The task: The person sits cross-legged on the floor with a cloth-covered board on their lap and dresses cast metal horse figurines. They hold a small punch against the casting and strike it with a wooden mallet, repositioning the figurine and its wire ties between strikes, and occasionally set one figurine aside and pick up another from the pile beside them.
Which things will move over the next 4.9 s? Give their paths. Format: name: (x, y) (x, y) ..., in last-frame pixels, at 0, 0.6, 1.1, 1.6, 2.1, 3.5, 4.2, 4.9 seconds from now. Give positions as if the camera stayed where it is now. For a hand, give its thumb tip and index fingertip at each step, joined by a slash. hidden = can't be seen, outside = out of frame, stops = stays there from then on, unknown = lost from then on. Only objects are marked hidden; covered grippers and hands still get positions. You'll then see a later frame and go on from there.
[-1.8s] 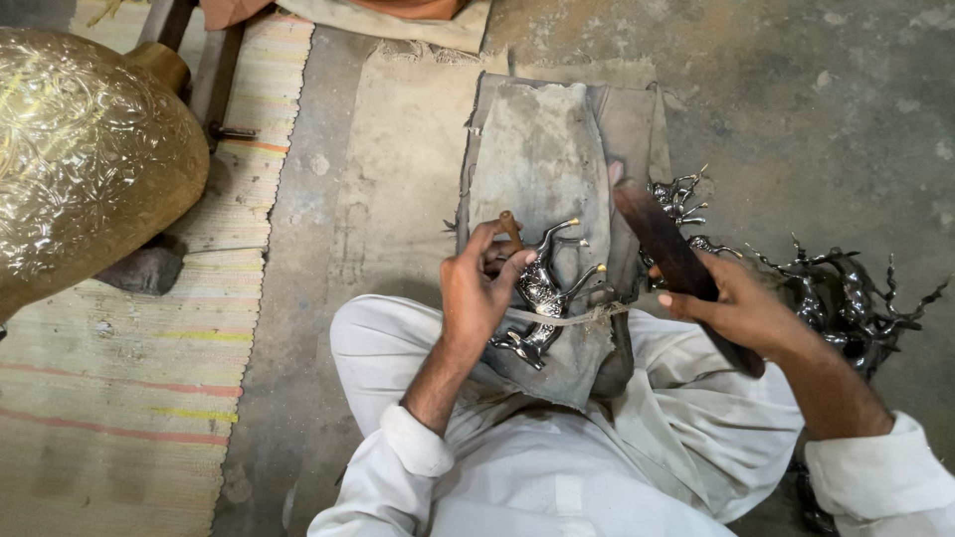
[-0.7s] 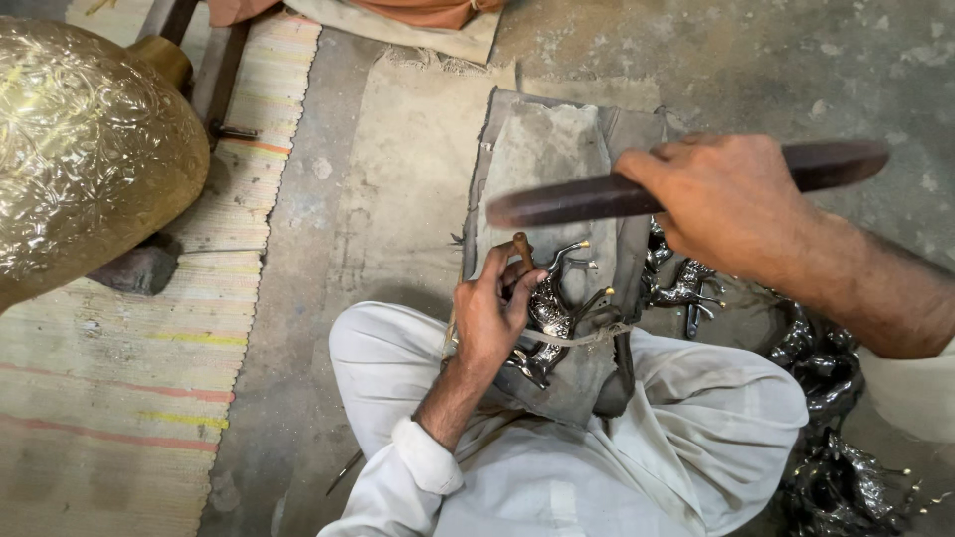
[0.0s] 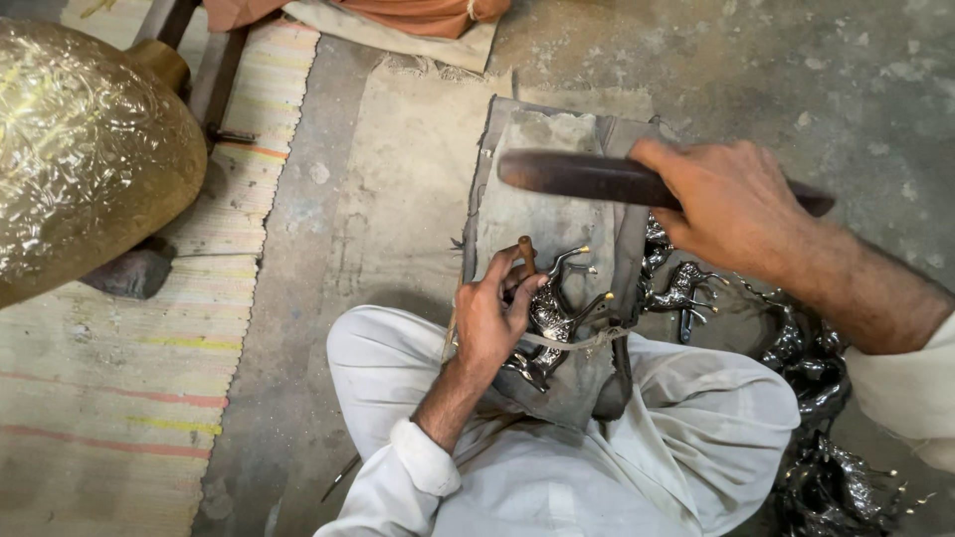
long dark wooden mallet: (664, 185) (699, 194) (677, 216) (688, 189) (703, 193) (653, 158) (678, 288) (708, 278)
small brown punch with red tip: (528, 261) (531, 256) (530, 269) (530, 265) (531, 263) (533, 260) (544, 263) (564, 277)
left hand: (542, 275)/(520, 247) (544, 278)/(528, 253) (542, 285)/(527, 256) (543, 283)/(526, 257) (546, 284)/(530, 255) (547, 282)/(530, 251) (549, 285)/(556, 250) (561, 293)/(576, 257)
right hand: (658, 215)/(639, 174) (679, 212)/(639, 183) (665, 238)/(640, 211) (670, 215)/(635, 179) (682, 218)/(647, 185) (666, 186)/(656, 152) (659, 318)/(671, 299) (697, 296)/(703, 258)

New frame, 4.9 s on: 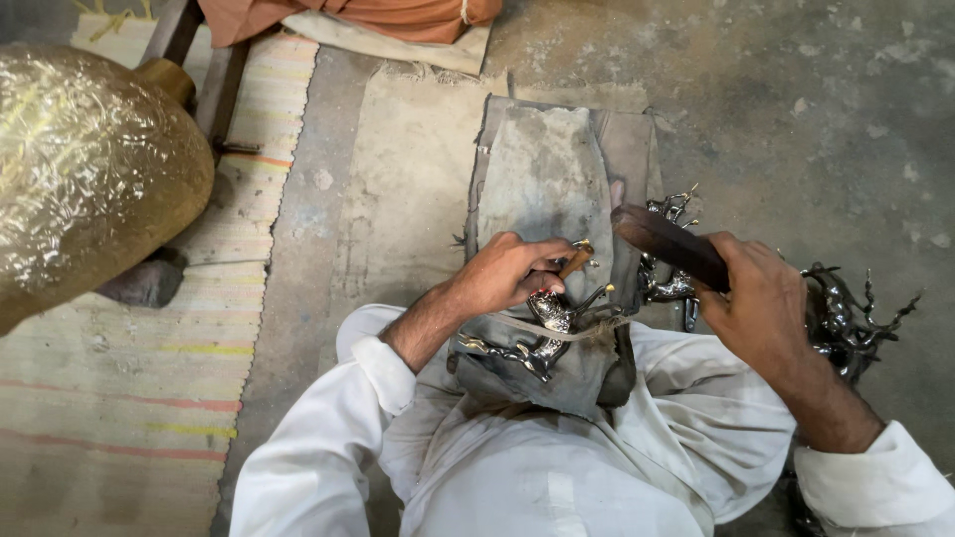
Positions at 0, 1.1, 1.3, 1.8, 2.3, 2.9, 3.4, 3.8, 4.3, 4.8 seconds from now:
long dark wooden mallet: (709, 265) (722, 289) (720, 284) (726, 298) (733, 304) (712, 271) (701, 275) (698, 275) (719, 260) (695, 289)
small brown punch with red tip: (566, 270) (572, 278) (577, 278) (574, 275) (570, 266) (573, 263) (571, 263) (572, 263) (573, 267) (550, 245)
left hand: (564, 286)/(576, 250) (565, 297)/(583, 267) (563, 294)/(586, 267) (563, 295)/(585, 263) (564, 285)/(582, 249) (567, 284)/(581, 246) (566, 286)/(580, 247) (564, 286)/(582, 248) (564, 286)/(584, 248) (552, 267)/(558, 226)
right hand: (699, 283)/(702, 246) (708, 302)/(706, 259) (712, 299)/(710, 260) (716, 307)/(715, 271) (716, 323)/(704, 276) (686, 284)/(708, 269) (681, 285)/(691, 260) (681, 289)/(693, 265) (687, 279)/(708, 254) (691, 310)/(699, 283)

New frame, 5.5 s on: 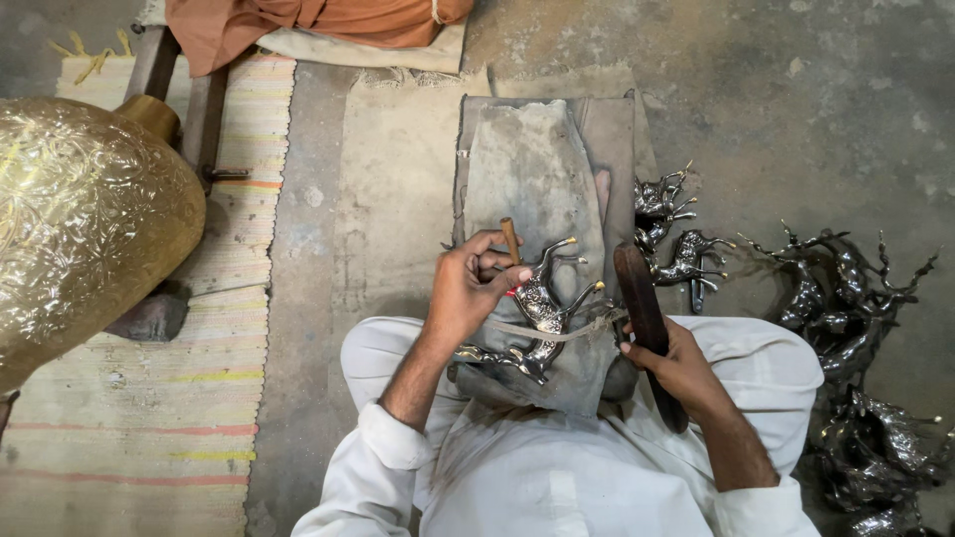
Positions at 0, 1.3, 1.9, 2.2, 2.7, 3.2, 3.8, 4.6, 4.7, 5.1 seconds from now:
long dark wooden mallet: (651, 337) (697, 220) (687, 207) (703, 225) (707, 238) (708, 231) (708, 245) (684, 269) (708, 245) (702, 248)
small brown punch with red tip: (513, 254) (538, 265) (543, 266) (544, 269) (548, 270) stops
left hand: (526, 271)/(513, 242) (546, 282)/(536, 244) (549, 286)/(541, 248) (551, 287)/(547, 248) (550, 287)/(554, 248) (550, 290)/(555, 251) (543, 290)/(560, 254) (544, 285)/(554, 249) stops
right hand: (619, 345)/(624, 331) (683, 240)/(661, 195) (678, 229)/(676, 192) (689, 241)/(672, 205) (698, 255)/(687, 219) (683, 245)/(702, 223) (707, 266)/(703, 231) (660, 285)/(680, 262) (675, 254)/(699, 236) (697, 268)/(693, 225)

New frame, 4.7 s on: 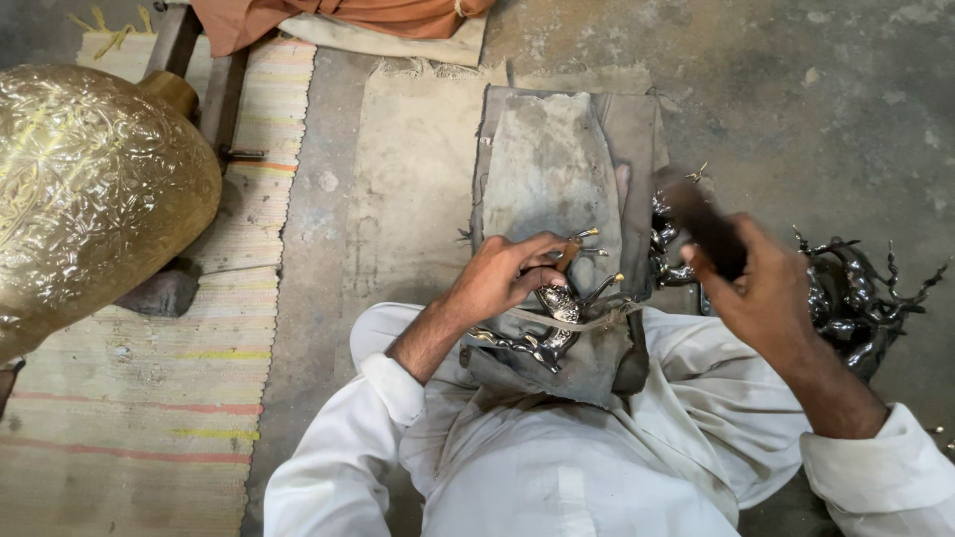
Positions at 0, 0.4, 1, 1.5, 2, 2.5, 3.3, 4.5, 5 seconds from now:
long dark wooden mallet: (721, 246) (715, 248) (720, 253) (731, 259) (739, 273) (732, 263) (753, 299) (695, 202) (695, 203)
small brown punch with red tip: (561, 264) (565, 264) (565, 267) (568, 270) (566, 269) (571, 270) (565, 267) (541, 254) (543, 255)
left hand: (559, 277)/(566, 245) (557, 277)/(569, 245) (555, 282)/(572, 252) (552, 281)/(575, 252) (546, 278)/(575, 251) (545, 277)/(577, 253) (534, 273)/(578, 252) (548, 267)/(539, 233) (546, 269)/(543, 235)
right hand: (688, 254)/(712, 237) (709, 268)/(707, 225) (714, 274)/(714, 230) (703, 269)/(733, 249) (724, 289)/(713, 243) (720, 280)/(725, 238) (728, 313)/(722, 267) (678, 227)/(664, 187) (685, 228)/(679, 191)

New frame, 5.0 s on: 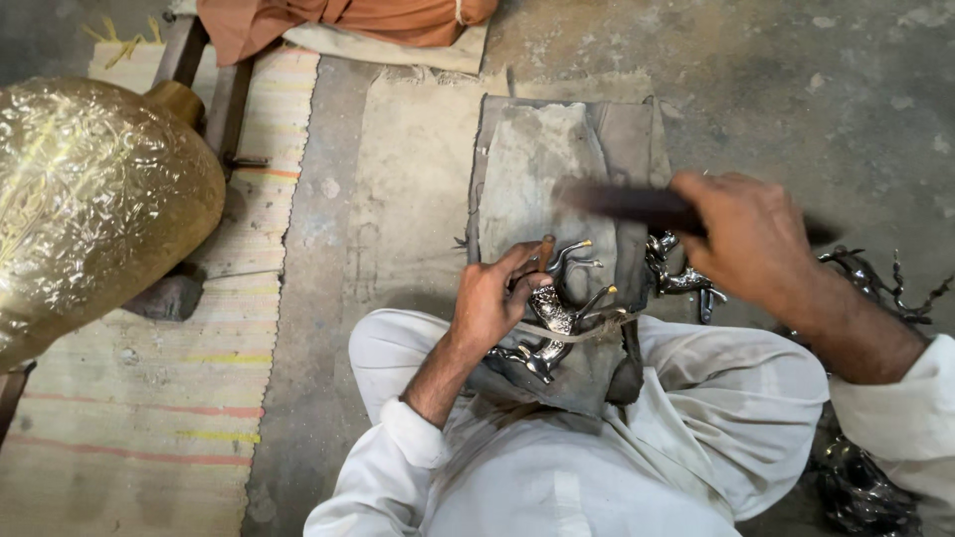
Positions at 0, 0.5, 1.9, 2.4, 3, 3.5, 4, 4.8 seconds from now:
long dark wooden mallet: (694, 212) (685, 233) (683, 176) (685, 175) (711, 199) (710, 209) (679, 250) (715, 239)
small brown punch with red tip: (542, 263) (520, 251) (535, 257) (536, 261) (537, 264) (523, 264) (555, 265) (553, 258)
left hand: (545, 276)/(542, 242) (534, 266)/(517, 236) (542, 268)/(525, 239) (542, 274)/(530, 241) (540, 278)/(536, 243) (531, 272)/(522, 242) (560, 277)/(558, 243) (558, 272)/(556, 239)
right hand: (684, 236)/(677, 199) (690, 258)/(680, 220) (669, 205)/(658, 166) (668, 197)/(668, 164) (697, 219)/(674, 188) (692, 233)/(669, 199) (665, 274)/(670, 241) (699, 253)/(687, 215)

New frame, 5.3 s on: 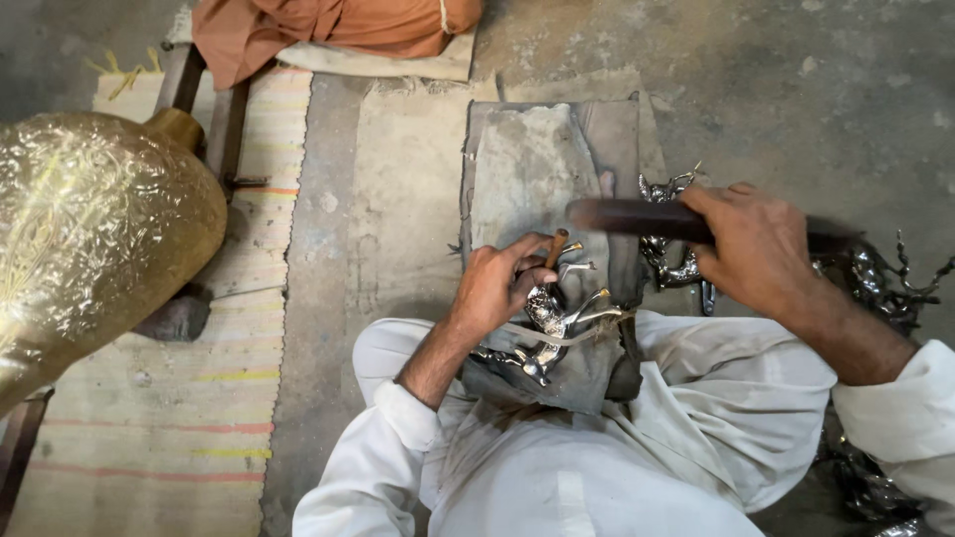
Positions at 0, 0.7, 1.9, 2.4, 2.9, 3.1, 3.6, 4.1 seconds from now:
long dark wooden mallet: (713, 225) (701, 234) (683, 265) (655, 226) (648, 181) (664, 162) (671, 151) (666, 142)
small brown punch with red tip: (552, 258) (557, 263) (517, 262) (521, 273) (521, 272) (523, 269) (530, 270) (531, 269)
left hand: (557, 275)/(551, 242) (557, 275)/(562, 241) (534, 273)/(519, 250) (536, 280)/(516, 257) (535, 278)/(513, 259) (540, 277)/(518, 258) (547, 279)/(524, 260) (548, 277)/(524, 257)
right hand: (700, 245)/(686, 206) (699, 251)/(697, 222) (662, 297)/(680, 270) (636, 249)/(631, 219) (630, 201)/(587, 182) (631, 187)/(596, 173) (624, 171)/(594, 162) (624, 163)/(596, 153)

